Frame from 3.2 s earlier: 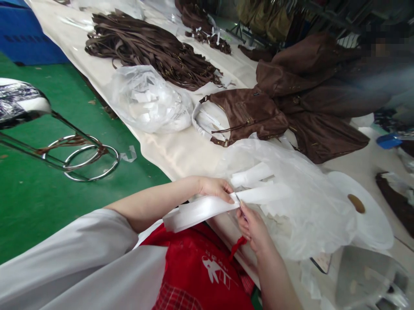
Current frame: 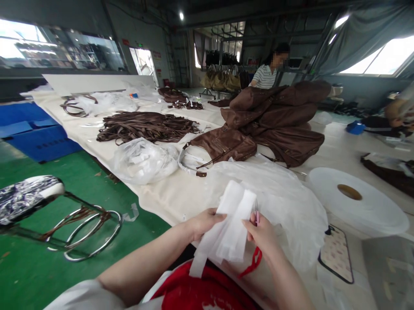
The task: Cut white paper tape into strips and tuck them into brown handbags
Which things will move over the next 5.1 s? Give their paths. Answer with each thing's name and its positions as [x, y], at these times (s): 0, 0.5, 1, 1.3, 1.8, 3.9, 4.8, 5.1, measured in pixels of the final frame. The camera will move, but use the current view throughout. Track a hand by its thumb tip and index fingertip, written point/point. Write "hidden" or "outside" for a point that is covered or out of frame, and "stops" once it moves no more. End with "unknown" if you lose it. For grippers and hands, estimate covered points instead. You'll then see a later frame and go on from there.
small thread snips with red ribbon: [257, 216] [274, 203] [242, 225] [243, 219] [258, 211] [224, 250] stops
long folded bundle of white paper tape: [215, 226] [210, 221] [202, 236] [209, 245] [235, 222] [226, 222] [225, 222] [224, 227]
bunch of cut white paper strips: [241, 226] [252, 210] [244, 204] stops
left hand: [231, 216]/[231, 220] [221, 208]/[225, 219] [219, 222]/[227, 230] [223, 237]/[230, 253] [222, 234]/[221, 238] [220, 234]/[215, 246] [217, 237]/[216, 247] [219, 239]/[218, 251]
right hand: [242, 220]/[255, 226] [262, 207]/[268, 210] [232, 224]/[239, 239] [232, 218]/[243, 235] [247, 210]/[255, 226] [226, 246]/[223, 267] [225, 250]/[221, 271] [224, 247]/[219, 266]

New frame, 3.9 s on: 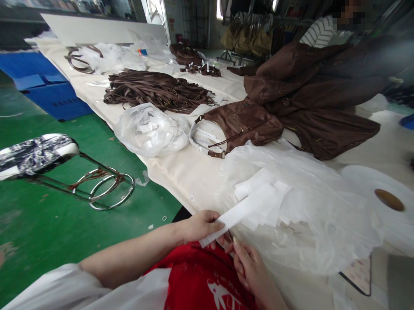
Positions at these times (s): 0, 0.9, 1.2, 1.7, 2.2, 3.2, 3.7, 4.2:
long folded bundle of white paper tape: [238, 213] [237, 212] [236, 217] [241, 214] [241, 213] [240, 214] [239, 216] [225, 228]
left hand: [231, 225]/[223, 234] [228, 228]/[224, 234] [231, 231]/[226, 240] [232, 231]/[228, 244] [230, 228]/[225, 242] [228, 229]/[227, 239] [227, 225]/[222, 236] [229, 228]/[225, 242]

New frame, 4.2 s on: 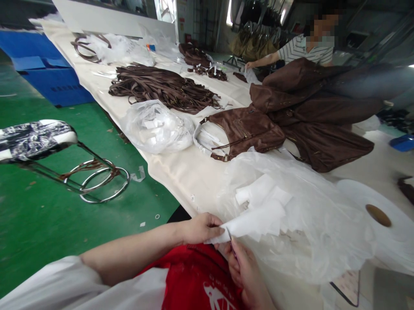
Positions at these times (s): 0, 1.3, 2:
small thread snips with red ribbon: [232, 243] [254, 212] [260, 217]
long folded bundle of white paper tape: [226, 232] [226, 215] [231, 218]
left hand: [231, 232]/[225, 246] [240, 212]/[234, 217] [231, 218]/[225, 222]
right hand: [234, 237]/[226, 253] [240, 211]/[248, 223] [243, 215]/[251, 229]

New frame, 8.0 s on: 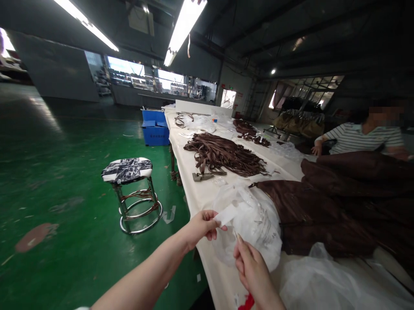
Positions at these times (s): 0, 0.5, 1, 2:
long folded bundle of white paper tape: [226, 216] [229, 220] [227, 229] [229, 232]
left hand: [225, 222]/[223, 223] [224, 231]/[224, 231] [227, 226]/[226, 236] [238, 235]/[232, 244]

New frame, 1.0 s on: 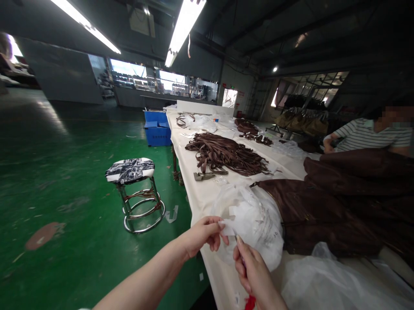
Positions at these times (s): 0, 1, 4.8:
left hand: [227, 225]/[227, 235] [238, 233]/[232, 243] [299, 246]/[301, 231]

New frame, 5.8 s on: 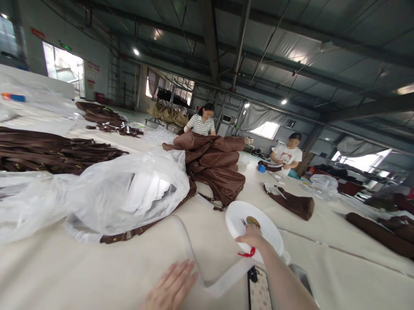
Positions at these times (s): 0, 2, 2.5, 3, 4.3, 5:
small thread snips with red ribbon: [245, 225] hidden hidden hidden [215, 245] [215, 280]
large roll of white paper tape: [254, 226] hidden hidden [169, 294] [152, 287] [150, 300]
left hand: outside/[195, 279] [29, 202]/[30, 204] outside [7, 272]/[3, 275] [55, 303]/[71, 293] outside

